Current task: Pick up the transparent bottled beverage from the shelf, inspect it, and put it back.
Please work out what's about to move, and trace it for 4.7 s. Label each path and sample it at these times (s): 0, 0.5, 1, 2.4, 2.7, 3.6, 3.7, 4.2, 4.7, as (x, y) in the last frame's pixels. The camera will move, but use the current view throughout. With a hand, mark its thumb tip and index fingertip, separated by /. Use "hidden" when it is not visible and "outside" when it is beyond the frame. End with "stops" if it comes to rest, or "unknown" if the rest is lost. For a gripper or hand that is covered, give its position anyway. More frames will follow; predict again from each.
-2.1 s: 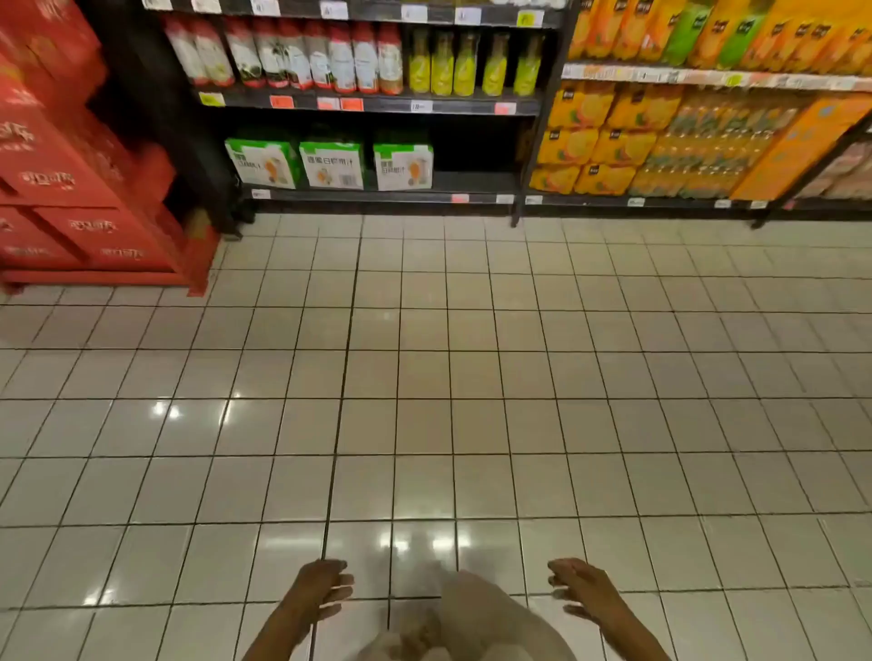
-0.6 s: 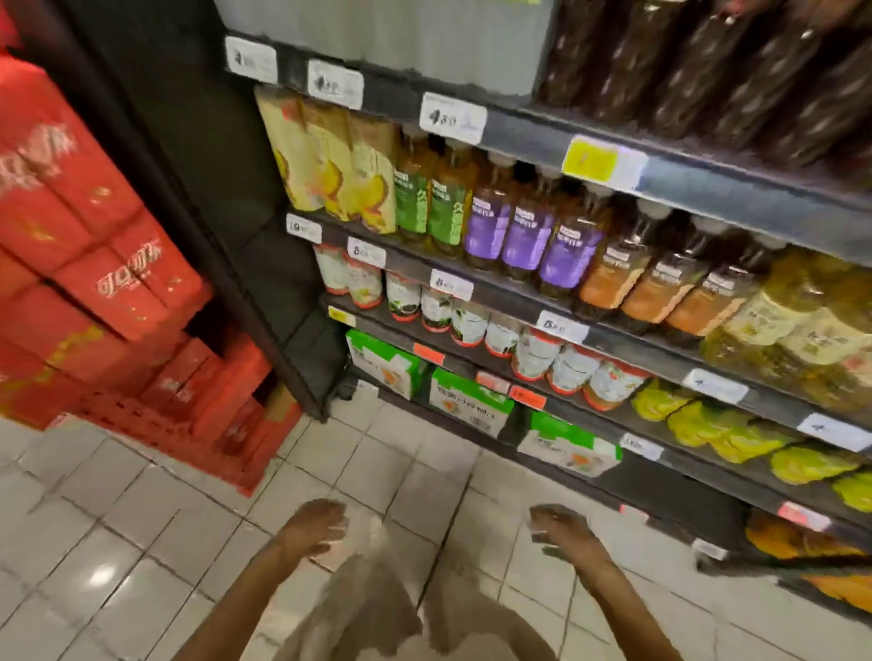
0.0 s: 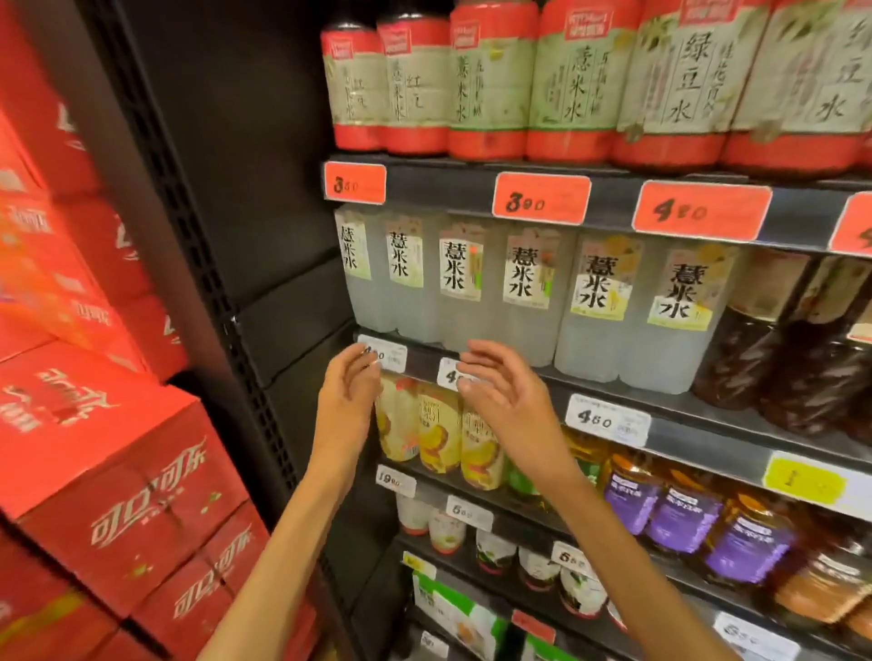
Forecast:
translucent barley water bottle with green cap: (365, 270) (365, 270) (370, 270) (351, 299) (347, 339) (381, 417) (377, 419) (379, 415) (370, 422)
right hand: (457, 387)/(464, 347) (349, 243)/(359, 206) (349, 228)/(380, 231) (335, 228)/(358, 222) (331, 268)/(342, 258) (366, 318)/(326, 311) (375, 312)/(323, 312) (341, 326)/(343, 321) (349, 321)/(336, 330)

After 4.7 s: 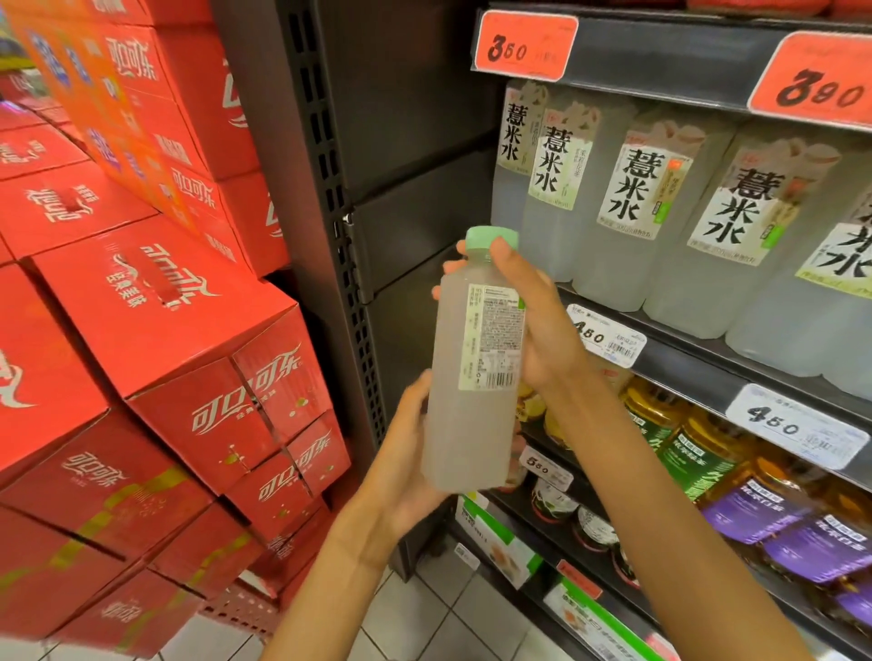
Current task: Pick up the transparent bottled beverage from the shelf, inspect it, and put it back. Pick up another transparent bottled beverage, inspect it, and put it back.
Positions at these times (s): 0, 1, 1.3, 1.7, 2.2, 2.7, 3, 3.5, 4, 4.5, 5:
translucent barley water bottle with green cap: (476, 365) (486, 351) (486, 342) (495, 322) (493, 298) (483, 202) (487, 179) (500, 163) stops
left hand: (444, 374)/(507, 392) (447, 364)/(527, 371) (449, 356)/(512, 361) (504, 415)/(491, 347) (500, 395)/(468, 325) (523, 290)/(454, 210) (515, 257)/(450, 188) (527, 228)/(460, 182) (513, 235)/(457, 183) (516, 227)/(463, 177) (560, 256)/(522, 226)
right hand: (488, 244)/(460, 252) (511, 244)/(479, 255) (499, 240)/(474, 250) (506, 225)/(484, 208) (491, 217)/(493, 179) (498, 138)/(525, 136) (574, 165)/(581, 138) (570, 159)/(617, 158) (567, 140)/(611, 160) (580, 140)/(620, 159) (555, 158)/(611, 162)

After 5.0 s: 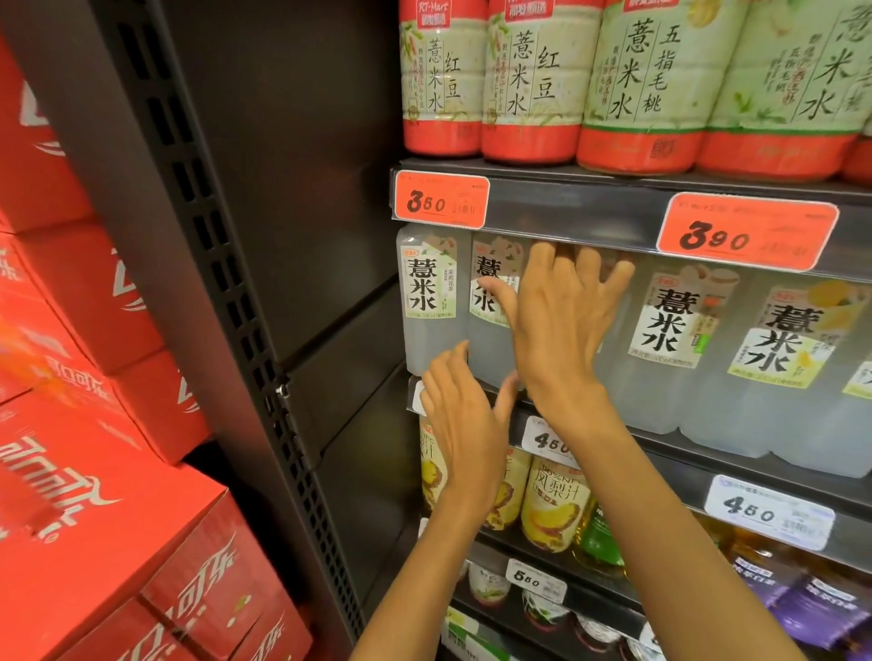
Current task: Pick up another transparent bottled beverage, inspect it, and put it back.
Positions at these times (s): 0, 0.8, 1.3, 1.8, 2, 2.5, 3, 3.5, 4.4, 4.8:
translucent barley water bottle with green cap: (492, 305) (493, 311) (495, 333) (466, 424) (468, 457) (516, 486) (564, 566) (521, 510) (563, 520) (530, 535)
left hand: (509, 370)/(464, 343) (516, 375)/(461, 347) (536, 390)/(455, 356) (519, 496)/(424, 451) (526, 531)/(429, 465) (543, 578)/(464, 447) (568, 626)/(560, 530) (449, 494)/(517, 497) (500, 510)/(607, 516) (491, 519)/(602, 566)
right hand: (486, 283)/(540, 286) (470, 277)/(530, 287) (488, 252)/(539, 290) (433, 352)/(471, 308) (427, 366)/(463, 312) (460, 364)/(464, 321) (515, 359)/(450, 346) (532, 334)/(479, 323) (501, 329)/(459, 343) (470, 382)/(456, 402)

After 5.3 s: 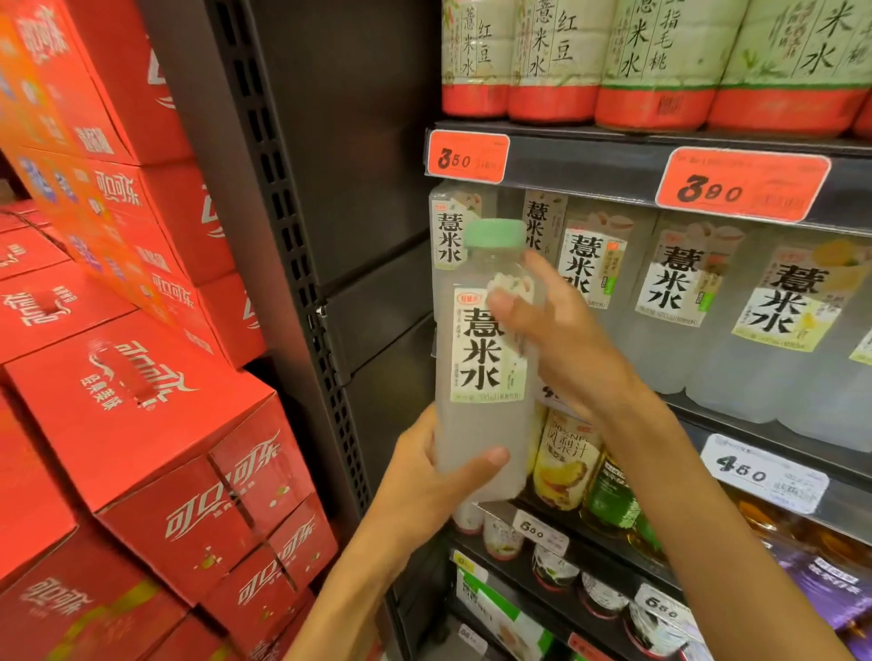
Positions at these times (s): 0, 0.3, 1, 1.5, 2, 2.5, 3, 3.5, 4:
translucent barley water bottle with green cap: (488, 368) (500, 376) (510, 375) (501, 350) (517, 365) (523, 386) (505, 393) stops
left hand: (514, 448)/(495, 391) (520, 447)/(487, 370) (510, 450)/(505, 378) (545, 457)/(488, 362) (527, 433)/(510, 382) (498, 413)/(525, 408) (509, 402)/(521, 398) (441, 383)/(520, 380) (475, 388)/(564, 402)
right hand: (487, 291)/(480, 249) (477, 354)/(485, 267) (523, 334)/(487, 257) (502, 277)/(493, 253) (508, 271)/(511, 251) (545, 273)/(488, 262) (539, 296)/(469, 268) (538, 248)/(484, 257) (499, 292)/(447, 319)

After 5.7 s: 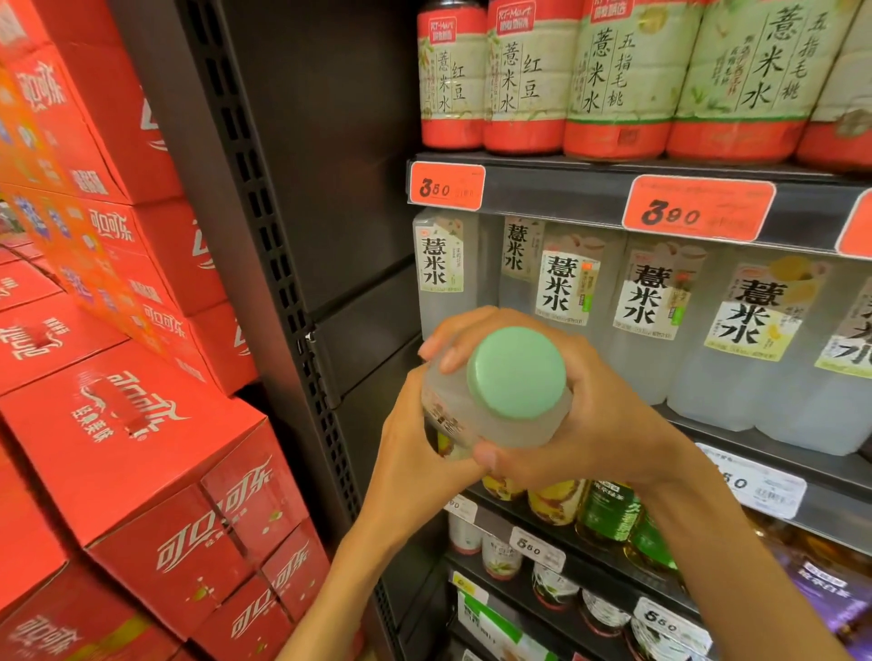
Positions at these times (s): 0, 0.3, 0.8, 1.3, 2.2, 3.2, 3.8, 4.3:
translucent barley water bottle with green cap: (488, 398) (498, 379) (486, 363) (482, 363) (488, 369) (493, 391) (488, 393) (494, 400)
left hand: (506, 448)/(472, 367) (508, 442)/(484, 378) (516, 441)/(480, 385) (532, 448)/(471, 377) (525, 465)/(479, 385) (512, 470)/(526, 418) (512, 468)/(478, 404) (512, 485)/(500, 422)
right hand: (468, 437)/(434, 344) (514, 310)/(498, 256) (478, 294)/(483, 264) (510, 293)/(492, 240) (495, 285)/(485, 270) (496, 298)/(472, 259) (447, 313)/(471, 278) (507, 311)/(461, 260)

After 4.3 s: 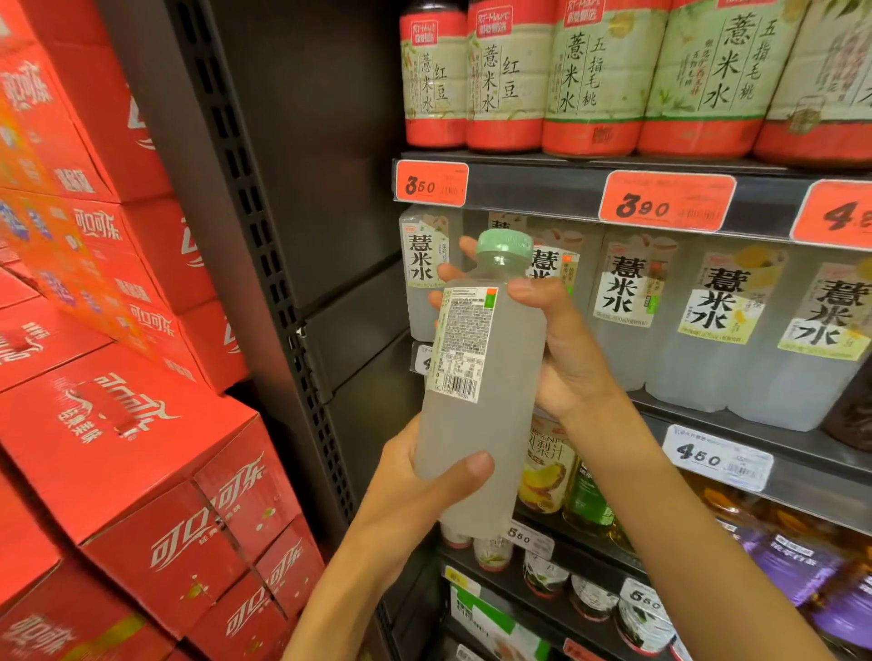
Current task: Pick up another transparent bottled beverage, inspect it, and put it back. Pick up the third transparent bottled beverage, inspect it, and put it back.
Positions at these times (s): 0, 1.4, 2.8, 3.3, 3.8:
translucent barley water bottle with green cap: (482, 384) (452, 311) (475, 289) (480, 283) (481, 283)
translucent barley water bottle with black cap: (557, 273) (557, 273) (557, 273) (539, 289) (540, 298)
left hand: (501, 462)/(488, 408) (461, 351)/(444, 311) (508, 344)/(448, 285) (498, 317)/(444, 285) (493, 322)/(448, 291)
right hand: (492, 298)/(447, 253) (455, 269)/(476, 230) (523, 261)/(583, 270) (526, 261)/(576, 266) (520, 264)/(566, 262)

